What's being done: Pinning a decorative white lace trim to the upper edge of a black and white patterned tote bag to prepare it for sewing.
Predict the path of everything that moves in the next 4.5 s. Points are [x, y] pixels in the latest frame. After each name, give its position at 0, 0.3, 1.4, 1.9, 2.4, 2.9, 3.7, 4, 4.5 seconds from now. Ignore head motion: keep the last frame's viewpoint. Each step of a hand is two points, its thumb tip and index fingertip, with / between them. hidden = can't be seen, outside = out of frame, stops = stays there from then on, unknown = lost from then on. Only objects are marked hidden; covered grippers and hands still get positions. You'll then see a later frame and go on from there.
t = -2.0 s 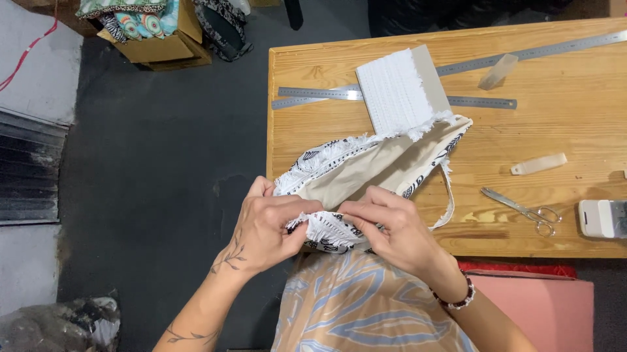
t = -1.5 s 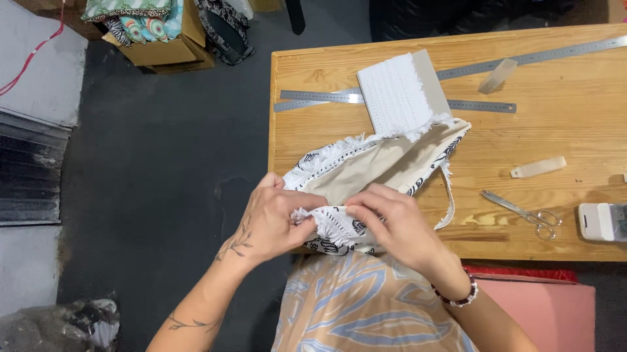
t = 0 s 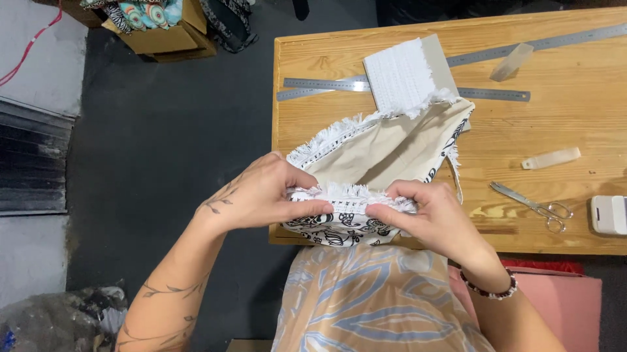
black and white patterned tote bag: [372, 176] [373, 176] [366, 176] [368, 173] [372, 172] [376, 166] [383, 171] [380, 170] [367, 161]
white fringed lace trim: [348, 200] [348, 199] [342, 204] [342, 204] [350, 204] [360, 204] [385, 189] [385, 188] [364, 175]
left hand: [328, 209]/[305, 217] [322, 207]/[308, 211] [306, 211]/[292, 205] [304, 206]/[318, 203] [331, 235]/[314, 206] [351, 212]/[332, 219] [364, 182]/[359, 184] [360, 183]/[356, 184] [365, 186]/[351, 190]
right hand: [372, 213]/[383, 218] [378, 212]/[393, 206] [372, 220]/[391, 229] [374, 220]/[372, 224] [368, 219]/[366, 220] [370, 216]/[368, 219] [483, 123]/[502, 110] [476, 114]/[475, 111] [381, 188]/[381, 191]

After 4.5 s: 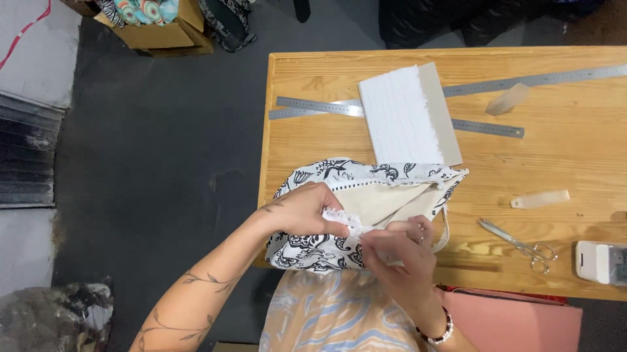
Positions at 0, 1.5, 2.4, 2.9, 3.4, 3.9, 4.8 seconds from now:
black and white patterned tote bag: [355, 210] [360, 214] [360, 222] [361, 221] [360, 219] [360, 218] [364, 229]
white fringed lace trim: [351, 225] [356, 229] [352, 231] [360, 241] [361, 237] [368, 246] [359, 248]
left hand: [351, 235]/[336, 237] [340, 229]/[329, 239] [337, 240]/[341, 226] [354, 249]/[361, 247] [348, 242]/[357, 240] [359, 257]/[371, 251] [351, 263]/[331, 254]
right hand: [367, 240]/[366, 247] [352, 245]/[355, 241] [361, 247]/[362, 243] [365, 257]/[365, 255] [368, 252]/[367, 249] [366, 268]/[382, 244] [375, 235]/[376, 220]

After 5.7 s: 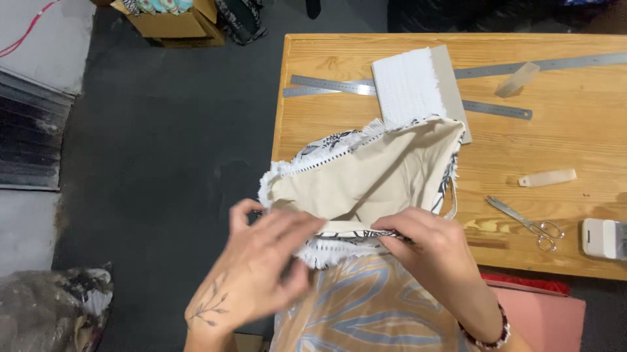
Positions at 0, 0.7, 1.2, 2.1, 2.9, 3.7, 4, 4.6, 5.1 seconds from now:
black and white patterned tote bag: [367, 188] [373, 199] [371, 199] [376, 197] [373, 195] [378, 194] stops
white fringed lace trim: [333, 251] [342, 272] [295, 188] [306, 191] [306, 190] [307, 187] [311, 185] [309, 186] [305, 186]
left hand: [299, 264]/[324, 226] [350, 238]/[348, 244] [351, 249]/[355, 251] [367, 276]/[363, 257] [367, 259]/[363, 260] [356, 260]/[362, 254] [360, 262]/[346, 261] [353, 255]/[351, 249] [353, 265]/[361, 253]
right hand: [379, 234]/[378, 230] [385, 262]/[390, 251] [394, 259]/[383, 262] [386, 257]/[386, 253] [383, 255]/[383, 255] [386, 279]/[382, 264] [399, 262]/[386, 264] [390, 274]/[395, 259] [385, 270]/[375, 253]

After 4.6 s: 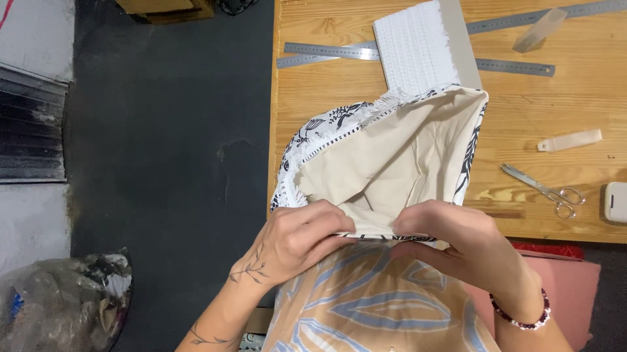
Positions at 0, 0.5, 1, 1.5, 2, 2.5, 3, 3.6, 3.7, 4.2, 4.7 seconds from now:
black and white patterned tote bag: [382, 166] [379, 165] [380, 162] [380, 160] [382, 160] [371, 160] stops
white fringed lace trim: [302, 161] [299, 162] [294, 163] [295, 159] [295, 159] [307, 150] [308, 152] stops
left hand: [354, 235]/[352, 228] [355, 245]/[362, 232] [358, 236]/[353, 226] [352, 223]/[345, 227] [356, 229]/[351, 217] [358, 228]/[360, 206] stops
right hand: [396, 252]/[400, 236] [389, 247]/[378, 230] [393, 232]/[388, 226] [394, 228]/[391, 220] [393, 224]/[392, 216] [366, 220]/[365, 215] [372, 227]/[374, 230] [381, 219]/[382, 227] [385, 217]/[385, 226] [370, 225]/[369, 225] [375, 228]/[380, 237]

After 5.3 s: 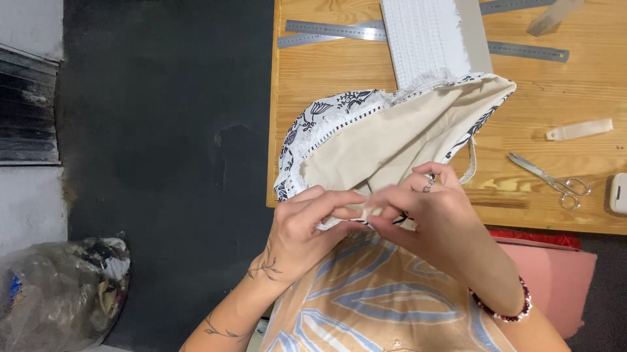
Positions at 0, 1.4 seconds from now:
left hand: [359, 216]/[362, 199] [354, 219]/[345, 202]
right hand: [374, 221]/[371, 211] [356, 211]/[362, 204]

